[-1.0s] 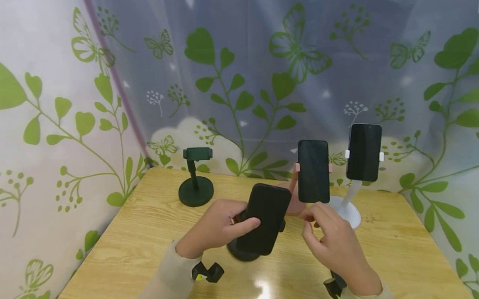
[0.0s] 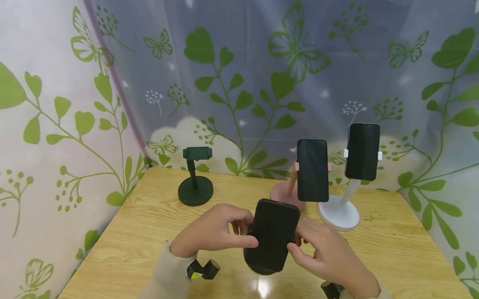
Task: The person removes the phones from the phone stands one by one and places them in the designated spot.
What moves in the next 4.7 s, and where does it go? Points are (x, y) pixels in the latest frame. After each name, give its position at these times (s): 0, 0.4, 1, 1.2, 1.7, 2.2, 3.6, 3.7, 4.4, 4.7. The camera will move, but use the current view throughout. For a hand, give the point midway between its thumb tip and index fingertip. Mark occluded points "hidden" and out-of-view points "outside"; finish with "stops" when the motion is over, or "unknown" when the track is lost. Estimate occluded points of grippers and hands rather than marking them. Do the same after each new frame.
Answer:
black smartphone: (272, 235) (274, 236) (280, 235) (280, 234) (282, 234) (285, 235) (277, 241) (277, 242) (282, 243) (281, 242)
left hand: (254, 234) (249, 235) (257, 237) (257, 233) (258, 232) (259, 235) (262, 239) (262, 240) (260, 241) (262, 237)
right hand: (287, 238) (289, 237) (295, 234) (297, 234) (299, 234) (301, 234) (260, 209) (260, 210) (268, 213) (267, 208)

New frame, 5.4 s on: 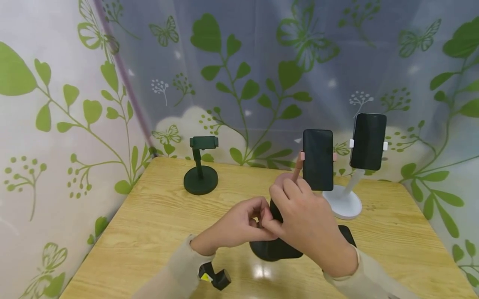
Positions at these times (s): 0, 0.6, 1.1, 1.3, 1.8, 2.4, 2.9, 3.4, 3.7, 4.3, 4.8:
black smartphone: (286, 229) (288, 230) (288, 232) (288, 232) (291, 233) (291, 235) (290, 236) stops
right hand: (274, 198) (275, 200) (275, 200) (274, 200) (277, 200) (276, 203) (276, 207) stops

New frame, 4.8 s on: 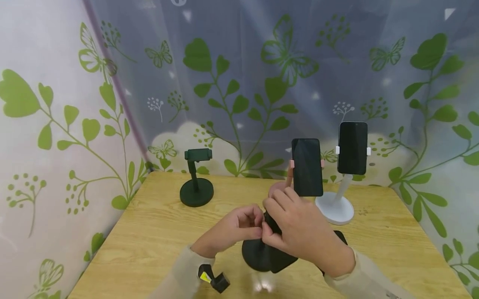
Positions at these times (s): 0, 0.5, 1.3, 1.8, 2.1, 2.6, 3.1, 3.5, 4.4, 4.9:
black phone stand: (257, 252) (257, 254) (269, 237) stops
black smartphone: (281, 242) (274, 244) (352, 248) (375, 254) (378, 255) (375, 253) (369, 255) (366, 256) (369, 253) (369, 253)
left hand: (260, 225) (266, 226) (273, 224) (274, 224) (273, 224) (273, 224) (273, 225) (272, 225) stops
right hand: (267, 213) (267, 214) (352, 223) (370, 227) (368, 230) (353, 226) (346, 228) (342, 230) (328, 215) (304, 199)

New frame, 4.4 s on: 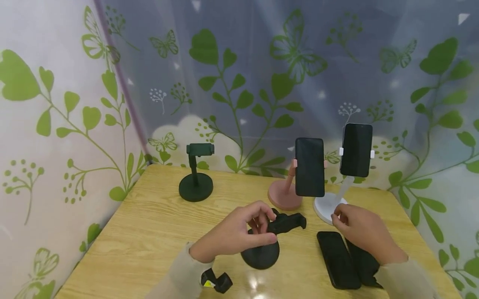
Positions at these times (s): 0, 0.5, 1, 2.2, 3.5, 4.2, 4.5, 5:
black phone stand: (268, 234) (269, 234) (271, 234) (267, 238) (257, 179) (250, 169) stops
left hand: (274, 224) (272, 227) (273, 227) (265, 218) (249, 160) (238, 160) (274, 176) (284, 160)
right hand: (329, 216) (309, 199) (307, 206) (316, 210) (331, 205) (327, 204) (329, 204) (340, 204)

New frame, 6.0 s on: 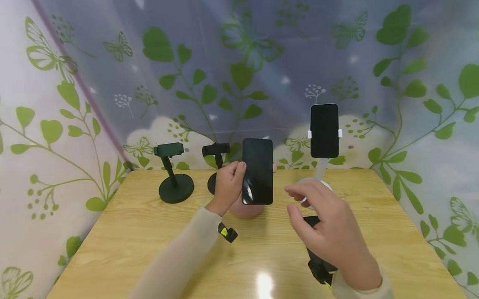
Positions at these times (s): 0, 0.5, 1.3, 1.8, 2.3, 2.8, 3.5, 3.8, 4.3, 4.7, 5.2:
pink phone stand: (245, 207) (211, 231) (205, 239) (205, 242) (209, 245) (211, 245) (209, 241) (211, 243) (213, 242) (215, 241) (218, 240)
large black smartphone: (257, 171) (218, 206) (214, 206) (227, 212) (235, 224) (235, 223) (233, 220) (237, 220) (241, 220) (242, 212) (244, 211)
left hand: (240, 170) (205, 204) (208, 196) (218, 208) (228, 220) (226, 222) (224, 218) (227, 216) (229, 229) (233, 228) (237, 217)
right hand: (286, 197) (259, 203) (239, 198) (247, 199) (252, 204) (251, 206) (255, 217) (250, 232) (257, 234) (260, 232) (256, 226)

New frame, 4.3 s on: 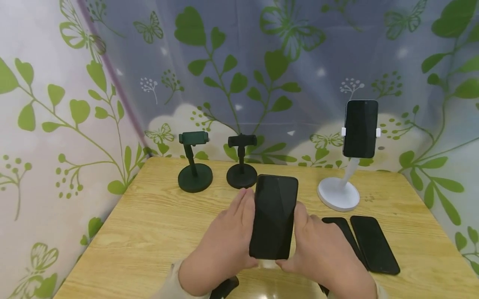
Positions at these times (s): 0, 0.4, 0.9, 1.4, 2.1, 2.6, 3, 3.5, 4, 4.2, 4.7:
large black smartphone: (274, 217) (276, 209) (280, 208) stops
left hand: (256, 225) (261, 224) (266, 213) (258, 212) (260, 212) stops
right hand: (285, 232) (288, 231) (285, 224) (294, 182) (265, 171) (263, 175) (262, 177) stops

